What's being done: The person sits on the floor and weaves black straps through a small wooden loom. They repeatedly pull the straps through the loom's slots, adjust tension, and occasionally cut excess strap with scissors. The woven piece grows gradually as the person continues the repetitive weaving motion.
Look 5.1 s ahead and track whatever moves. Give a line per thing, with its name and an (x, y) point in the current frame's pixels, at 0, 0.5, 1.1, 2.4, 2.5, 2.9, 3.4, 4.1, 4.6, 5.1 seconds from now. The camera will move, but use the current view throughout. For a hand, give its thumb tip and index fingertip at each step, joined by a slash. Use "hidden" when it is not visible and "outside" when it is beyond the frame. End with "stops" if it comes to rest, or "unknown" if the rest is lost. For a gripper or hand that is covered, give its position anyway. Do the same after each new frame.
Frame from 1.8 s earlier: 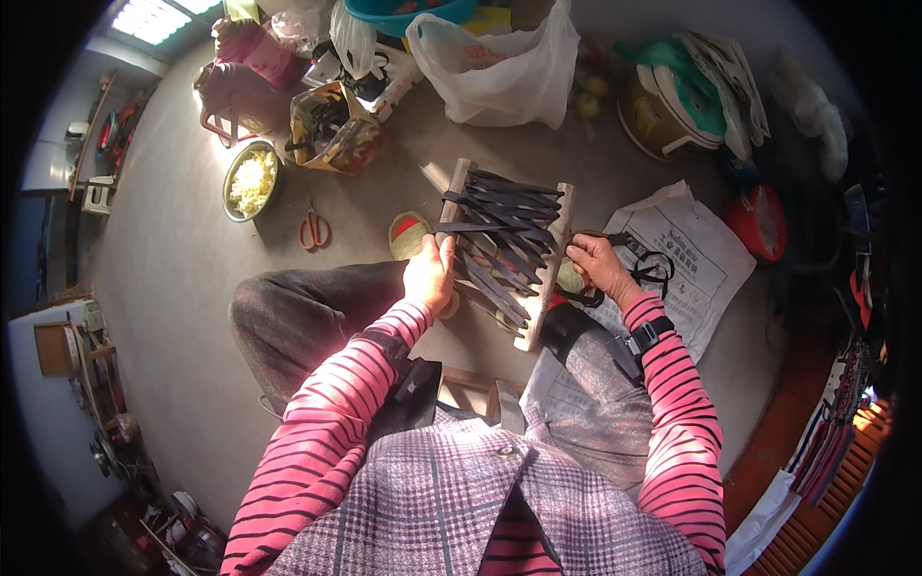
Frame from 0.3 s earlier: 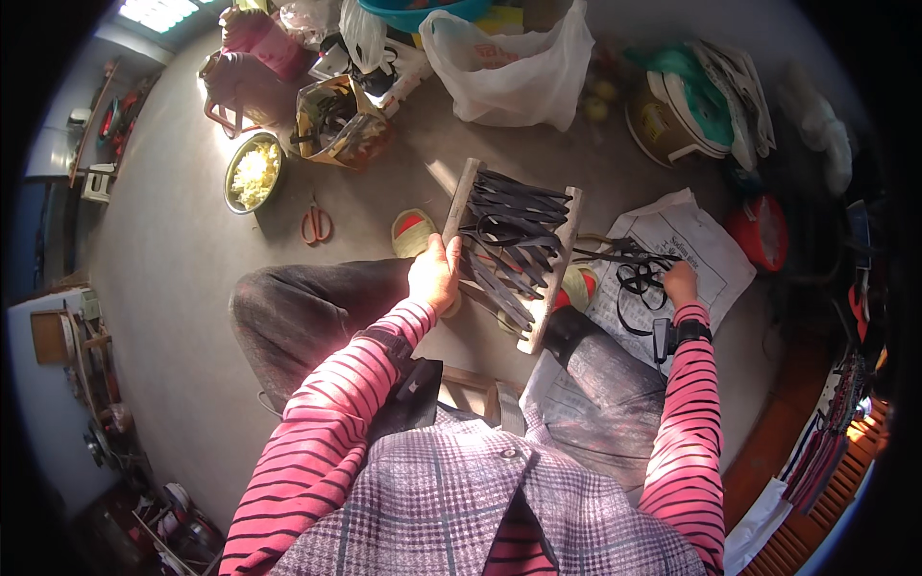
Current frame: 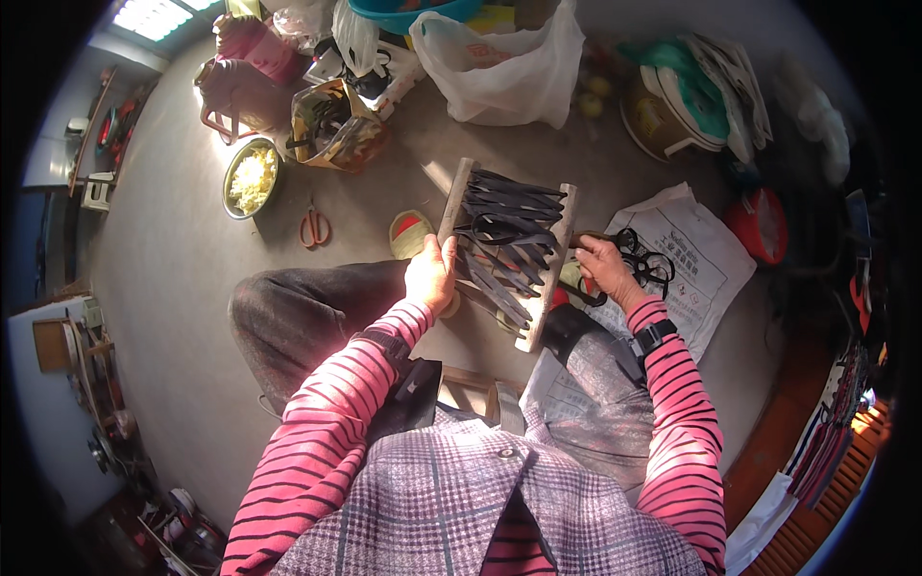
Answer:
right hand: (579, 252)/(574, 254) (642, 262)/(643, 266) (573, 250)/(573, 260) (573, 253)/(577, 263) (581, 253)/(585, 261) (584, 253)/(585, 258) (585, 241)/(588, 244) (563, 234)/(578, 235) (549, 233)/(553, 232) (550, 232)/(556, 228)

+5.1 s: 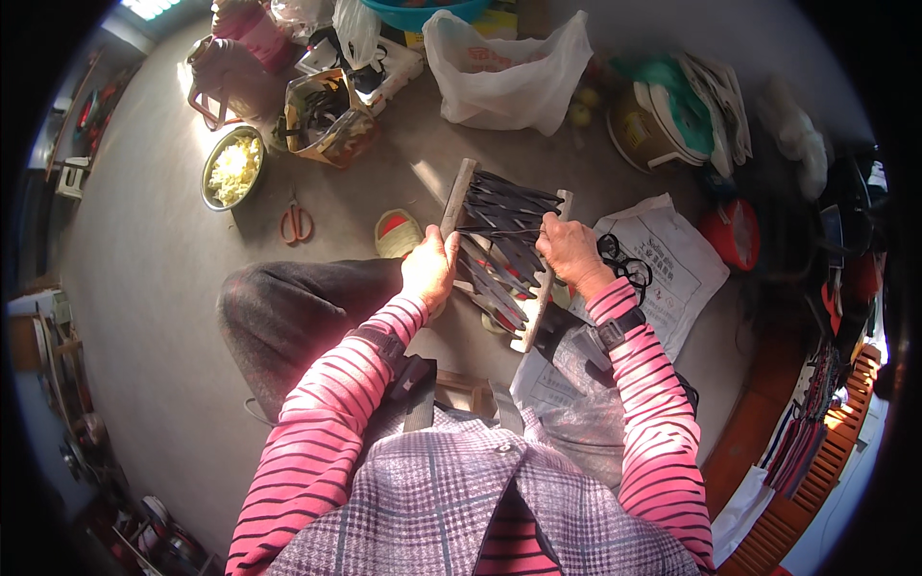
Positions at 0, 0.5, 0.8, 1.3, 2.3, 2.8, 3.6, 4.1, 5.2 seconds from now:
left hand: (457, 236)/(438, 241) (454, 234)/(437, 241) (460, 233)/(452, 219) (531, 249)/(543, 231) (532, 246)/(538, 234) (541, 247)/(537, 238) (454, 211)/(436, 215) (455, 208)/(436, 219) (521, 240)/(535, 223)
right hand: (543, 236)/(548, 232) (572, 231)/(576, 235) (566, 253)/(561, 246) (560, 253)/(561, 255) (554, 254)/(556, 259) (554, 251)/(560, 261) (558, 253)/(560, 254) (564, 249)/(564, 252) (563, 242)/(563, 253)

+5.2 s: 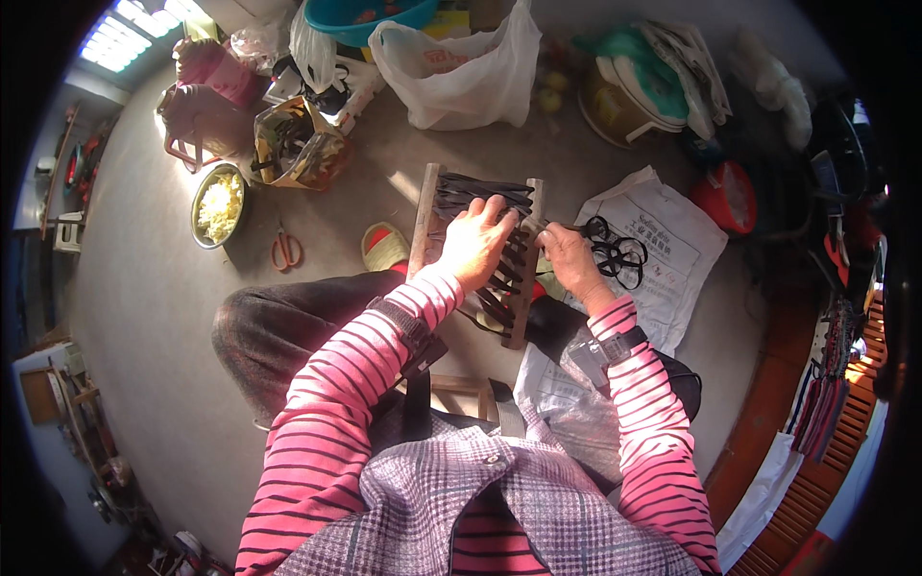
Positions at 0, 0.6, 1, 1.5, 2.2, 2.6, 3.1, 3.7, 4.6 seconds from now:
left hand: (498, 236)/(509, 217) (487, 237)/(490, 225) (492, 249)/(500, 230) (497, 264)/(508, 235) (503, 274)/(516, 238) (511, 286)/(523, 248) (510, 285)/(519, 243) (517, 293)/(524, 257) (502, 262)/(515, 234)
right hand: (543, 232)/(546, 243) (561, 262)/(558, 254) (553, 265)/(554, 259) (521, 226)/(524, 225) (527, 222)/(533, 231) (532, 226)/(529, 229) (534, 229)/(531, 225) (533, 232)/(530, 226) (544, 223)/(549, 222)

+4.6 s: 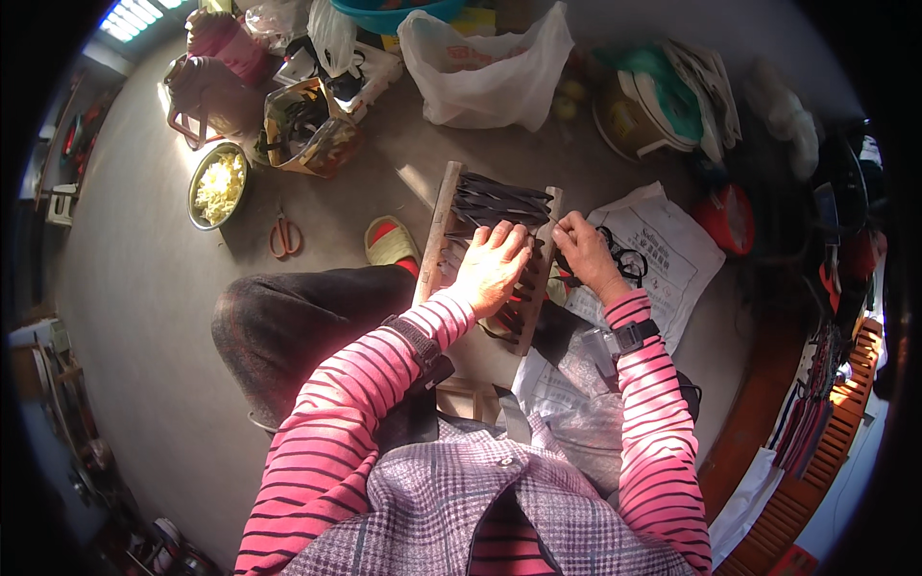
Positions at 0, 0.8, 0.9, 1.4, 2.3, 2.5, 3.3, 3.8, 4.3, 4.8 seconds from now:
left hand: (515, 267)/(530, 240) (534, 244)/(530, 240) (535, 242)/(531, 238) (534, 247)/(527, 241) (522, 213)/(515, 215) (520, 217)/(518, 219) (517, 232)/(530, 221) (530, 225)/(528, 219) (531, 231)/(531, 228) (525, 211)/(530, 208)
right hand: (558, 231)/(562, 231) (557, 247)/(560, 248) (557, 250)/(559, 248) (549, 253)/(558, 248) (552, 251)/(557, 246) (544, 255)/(548, 251) stops

